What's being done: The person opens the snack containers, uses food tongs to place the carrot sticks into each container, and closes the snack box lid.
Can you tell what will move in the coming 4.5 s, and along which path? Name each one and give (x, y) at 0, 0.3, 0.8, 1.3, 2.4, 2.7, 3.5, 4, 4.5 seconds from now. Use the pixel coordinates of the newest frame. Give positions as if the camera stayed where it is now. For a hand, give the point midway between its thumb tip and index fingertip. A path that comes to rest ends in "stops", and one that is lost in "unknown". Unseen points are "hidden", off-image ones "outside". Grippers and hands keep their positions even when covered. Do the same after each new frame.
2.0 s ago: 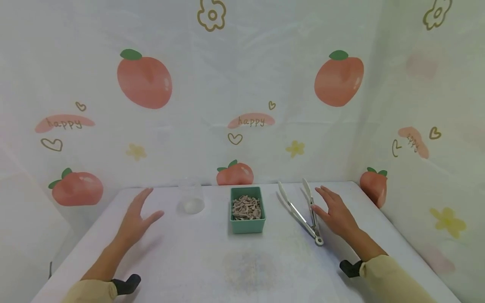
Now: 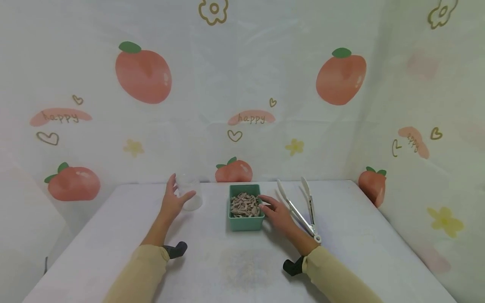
clear plastic jar: (189, 194) (189, 194) (190, 193) (192, 191) (209, 199) (212, 203) (214, 208) stops
clear round lid: (187, 178) (187, 178) (187, 178) (189, 177) (205, 185) (209, 189) (213, 193) stops
left hand: (180, 183) (182, 184) (183, 184) (185, 183) (203, 192) (207, 195) (211, 200) stops
right hand: (257, 202) (257, 203) (256, 202) (256, 202) (256, 202) (257, 202) (256, 202) (256, 198) (249, 187)

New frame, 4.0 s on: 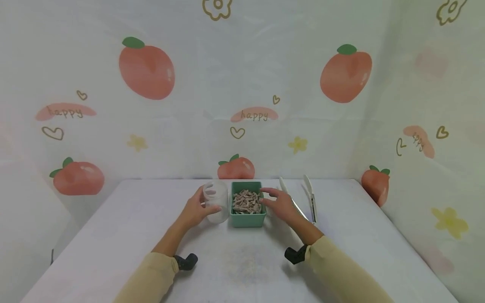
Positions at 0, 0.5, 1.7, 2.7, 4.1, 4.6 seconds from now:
right hand: (258, 196) (251, 185) (211, 194) (210, 196) (219, 194) (209, 194)

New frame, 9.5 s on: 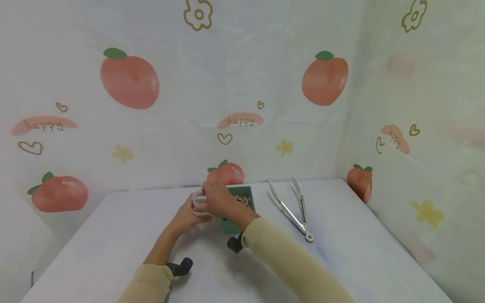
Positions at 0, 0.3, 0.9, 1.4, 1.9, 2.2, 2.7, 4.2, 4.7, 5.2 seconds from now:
clear round lid: (204, 199) (204, 198) (204, 198) (204, 198) (205, 194) (207, 192) (217, 194) (241, 238) (241, 250) (243, 250)
right hand: (196, 204) (196, 204) (201, 202) (202, 203) (201, 197) (205, 195) (215, 198) (240, 243) (240, 253) (242, 254)

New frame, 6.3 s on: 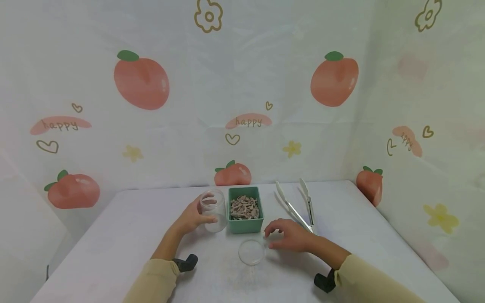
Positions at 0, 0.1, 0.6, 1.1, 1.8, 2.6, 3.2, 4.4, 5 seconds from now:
metal tongs with white tips: (302, 211) (302, 211) (302, 211) (302, 211) (301, 211) (301, 209) (300, 208) (298, 185) (290, 180)
right hand: (265, 243) (268, 238) (281, 220) (289, 210) (300, 216) (308, 217) (318, 217) (319, 187) (313, 179)

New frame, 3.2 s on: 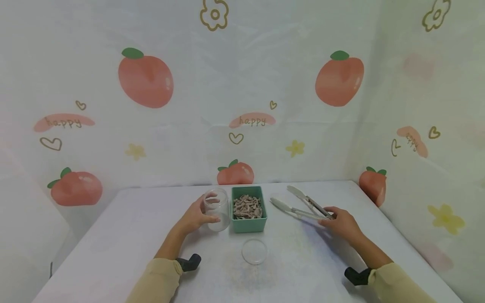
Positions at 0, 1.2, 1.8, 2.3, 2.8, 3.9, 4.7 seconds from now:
metal tongs with white tips: (305, 208) (305, 186) (298, 180) (288, 186) (280, 191) (268, 190) (262, 193)
right hand: (321, 217) (323, 187) (317, 179) (308, 180) (299, 183) (280, 177) (264, 191)

